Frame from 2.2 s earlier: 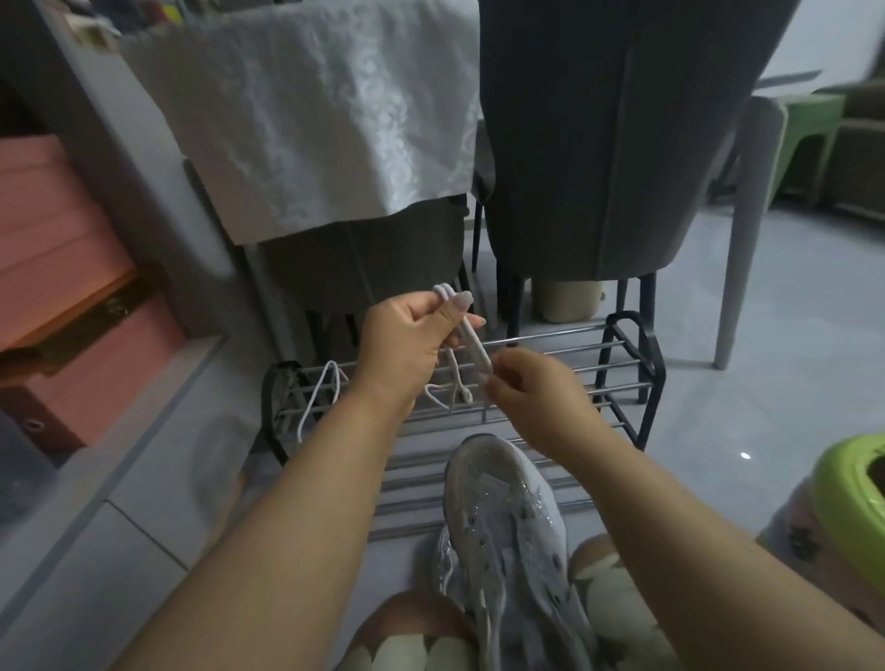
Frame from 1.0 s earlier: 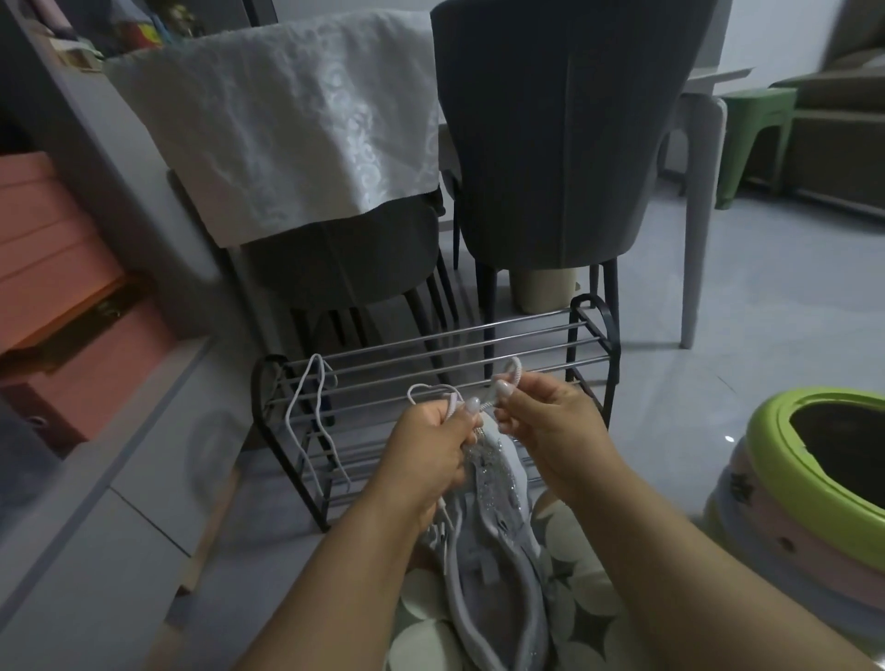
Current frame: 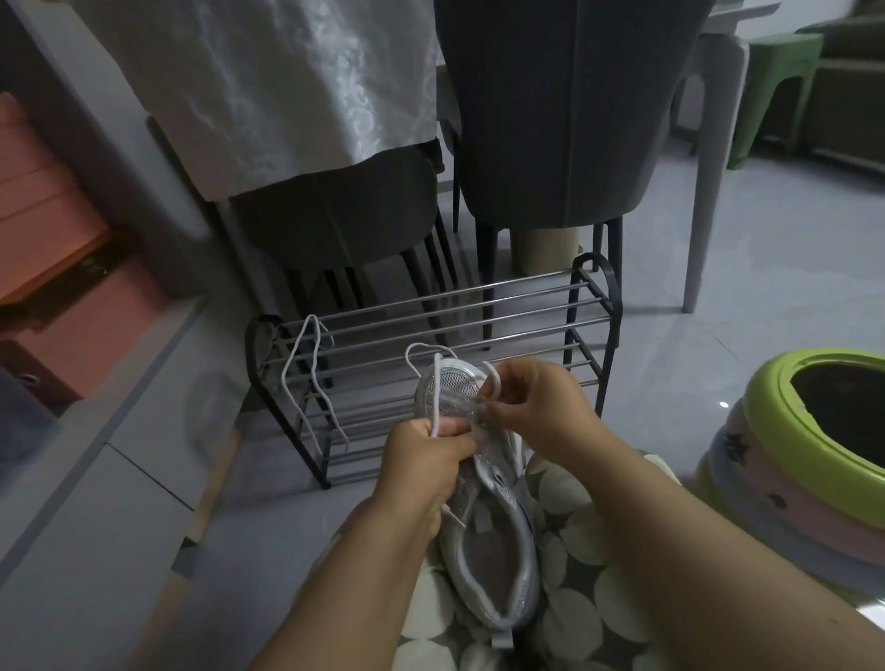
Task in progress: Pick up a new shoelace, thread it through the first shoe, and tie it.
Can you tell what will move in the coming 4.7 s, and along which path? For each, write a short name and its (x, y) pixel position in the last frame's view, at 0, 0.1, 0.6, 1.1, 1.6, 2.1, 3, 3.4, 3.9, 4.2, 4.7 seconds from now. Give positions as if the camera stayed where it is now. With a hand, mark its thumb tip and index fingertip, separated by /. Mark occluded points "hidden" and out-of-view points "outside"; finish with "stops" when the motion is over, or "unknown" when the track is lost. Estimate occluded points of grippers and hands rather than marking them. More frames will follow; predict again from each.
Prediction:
white shoelace: (437, 371) (437, 371) (441, 371) (442, 373) (441, 370) (447, 377) (440, 383) (445, 381) (433, 400) (460, 440) (399, 396)
left hand: (487, 438)/(487, 426) (489, 437)/(486, 426) (490, 435)/(486, 423) (463, 422)/(476, 427) (452, 406)/(480, 427) (485, 421)/(485, 431) (468, 446)/(458, 457) (482, 427)/(479, 450) (425, 392)/(425, 445) (349, 340)/(370, 360) (365, 338)/(400, 355)
right hand: (482, 410)/(483, 400) (488, 408)/(488, 400) (481, 409)/(484, 401) (473, 420)/(481, 416) (482, 442)/(476, 403) (509, 444)/(489, 422) (512, 448)/(488, 418) (513, 446)/(491, 418) (509, 442)/(490, 418) (502, 440)/(482, 401) (414, 416)/(432, 431)

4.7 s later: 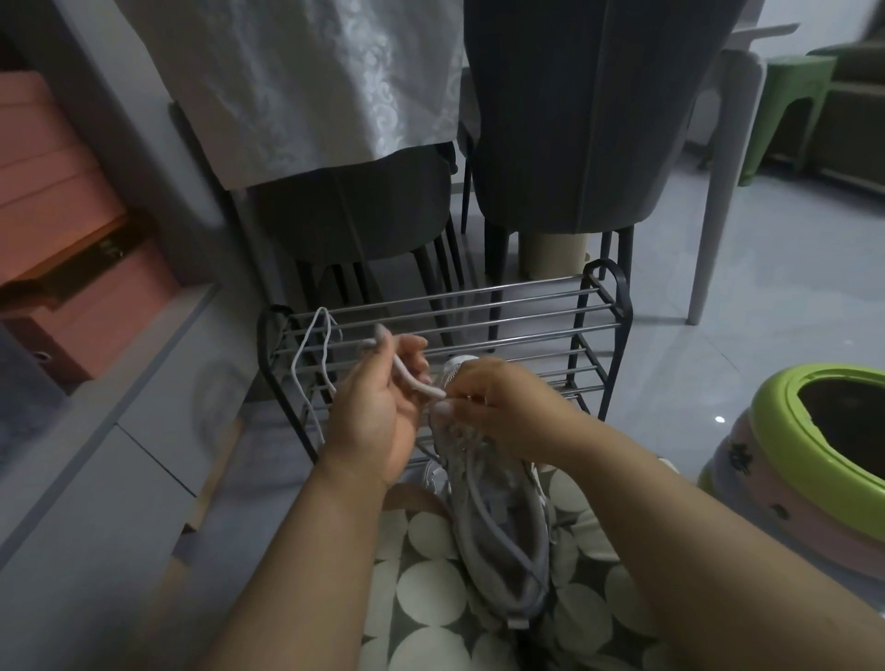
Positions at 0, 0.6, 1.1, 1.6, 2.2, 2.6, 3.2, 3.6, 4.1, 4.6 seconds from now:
white shoelace: (422, 386) (463, 438) (431, 405) (428, 405) (447, 420) (452, 423) (455, 420) (468, 418) (457, 447) (446, 448)
left hand: (391, 328)/(424, 346) (429, 415)/(429, 412) (436, 406)/(439, 412) (436, 400)/(438, 405) (448, 406)/(413, 382) (447, 408)/(437, 412) (458, 405)/(446, 414) (492, 418)/(456, 431) (451, 426)/(454, 426) (456, 428)/(457, 430)
right hand: (434, 407)/(452, 422) (465, 368)/(474, 423) (464, 366)/(462, 425) (478, 349)/(456, 396) (476, 351)/(456, 386) (482, 352)/(462, 399) (500, 351)/(478, 407) (510, 349)/(484, 413) (497, 364)/(488, 417) (465, 425)/(451, 415)

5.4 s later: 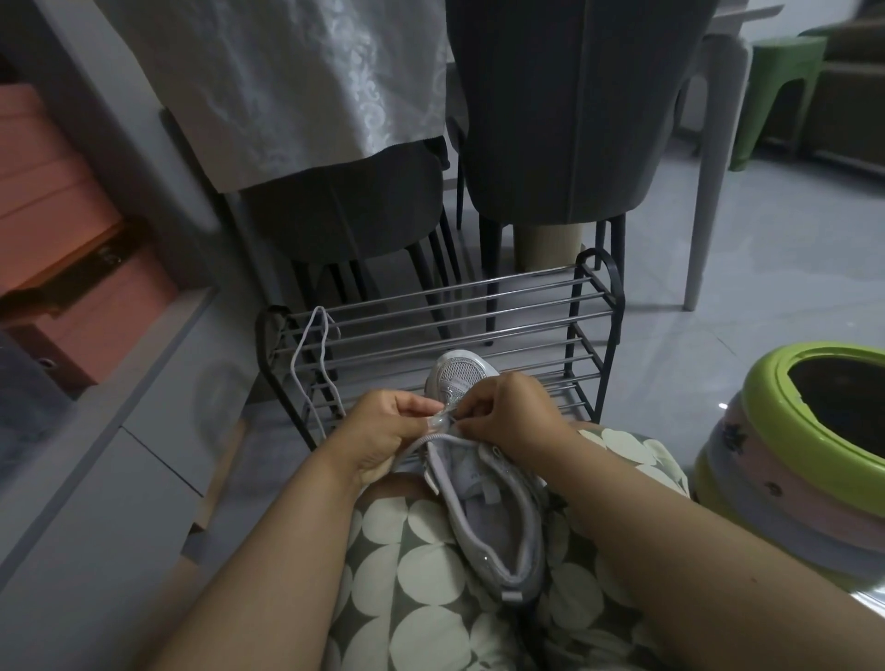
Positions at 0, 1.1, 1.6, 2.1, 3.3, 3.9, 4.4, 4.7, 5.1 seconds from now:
white shoelace: (437, 434) (446, 431) (450, 426) (445, 390) (434, 351) (452, 343) (438, 302) (445, 312) (445, 336)
left hand: (437, 430)/(441, 414) (444, 420)/(443, 406) (445, 422)/(442, 405) (445, 375)/(455, 377) (399, 258)/(412, 263) (446, 283)/(448, 281) (423, 222)/(431, 235) (400, 282)/(416, 311) (419, 402)/(431, 434)
right hand: (455, 430)/(453, 416) (458, 402)/(468, 415) (461, 395)/(461, 415) (446, 356)/(445, 376) (475, 293)/(470, 311) (447, 308)/(452, 312) (432, 327)/(444, 349) (444, 337)/(451, 358) (439, 332)/(448, 358)

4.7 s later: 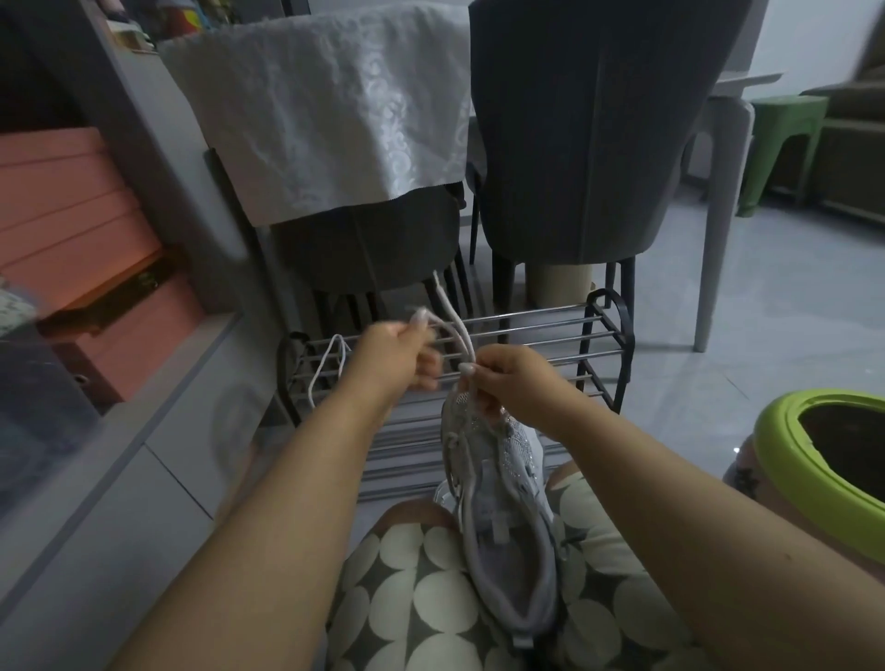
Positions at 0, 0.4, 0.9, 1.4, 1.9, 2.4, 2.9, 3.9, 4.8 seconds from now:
white shoelace: (463, 346) (463, 369) (461, 372) (459, 378) (439, 355) (462, 328) (461, 310) (454, 298) (476, 295)
left hand: (422, 317)/(435, 344) (433, 432)/(444, 464) (451, 442)/(458, 443) (431, 417)/(432, 408) (412, 283)/(444, 300) (421, 261)/(446, 279) (465, 244)/(464, 259) (443, 219)/(457, 224) (465, 279)/(493, 316)
right hand: (462, 369)/(467, 390) (457, 365)/(465, 390) (456, 369)/(463, 392) (459, 372)/(466, 395) (461, 351)/(472, 377) (463, 210)/(459, 231) (448, 197)/(446, 222) (442, 327)/(454, 350) (457, 179)/(453, 207)

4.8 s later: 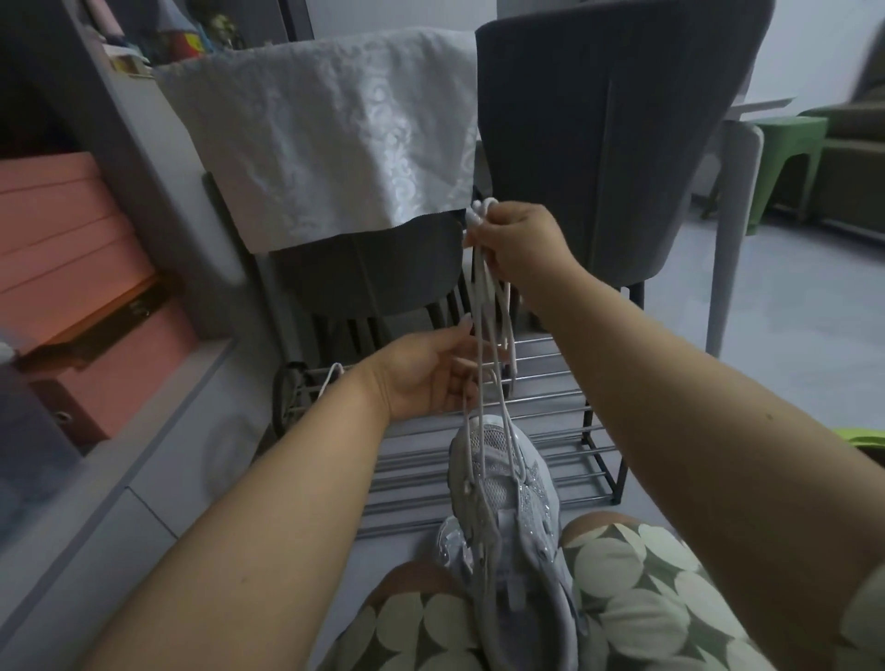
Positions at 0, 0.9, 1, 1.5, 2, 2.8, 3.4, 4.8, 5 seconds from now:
white mesh sneaker: (512, 551) (512, 551) (512, 551) (512, 551) (512, 551) (512, 551) (512, 551) (517, 573) (514, 577)
white shoelace: (488, 339) (473, 398) (474, 398) (475, 399) (484, 402) (494, 377) (467, 382) (489, 466) (487, 468)
left hand: (476, 321)/(506, 361) (484, 360)/(491, 380) (483, 360)/(492, 380) (481, 362)/(491, 382) (466, 357)/(505, 454) (455, 329)/(468, 340) (424, 381)/(435, 396) (450, 522)/(445, 516) (454, 519)/(449, 516)
right hand: (468, 215)/(463, 245) (469, 413)/(487, 428) (473, 409)/(493, 426) (465, 418)/(478, 445) (459, 327)/(466, 362) (481, 287)/(481, 323) (464, 267)/(452, 305) (495, 480)/(509, 527) (505, 461)/(478, 507)

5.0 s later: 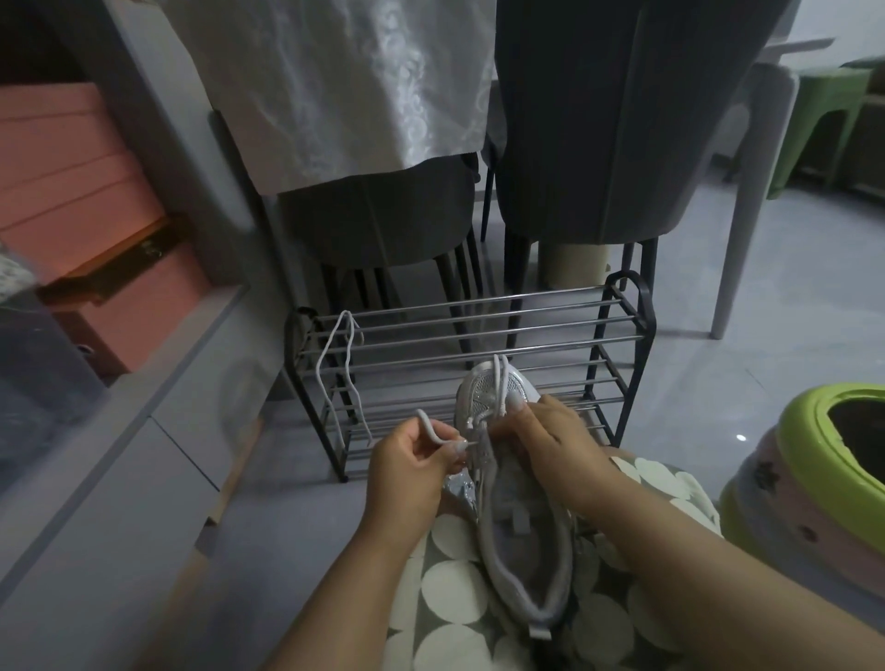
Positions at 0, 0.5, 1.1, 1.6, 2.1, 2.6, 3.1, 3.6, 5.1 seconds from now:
white shoelace: (492, 398) (493, 399) (494, 401) (493, 399) (494, 399) (492, 410) (489, 412) (483, 396) (489, 424)
left hand: (459, 444)/(455, 440) (464, 443)/(463, 440) (464, 447)/(465, 444) (461, 440)/(464, 441) (469, 443)/(468, 443) (475, 433)/(476, 440) (456, 400)/(470, 412) (372, 301)/(378, 307) (464, 422)/(463, 424)
right hand: (510, 383)/(482, 433) (507, 400)/(482, 440) (498, 401)/(480, 437) (500, 406)/(495, 444) (495, 403)/(494, 442) (490, 436)/(487, 441) (496, 415)/(496, 426) (581, 365)/(582, 368) (548, 400)/(571, 406)

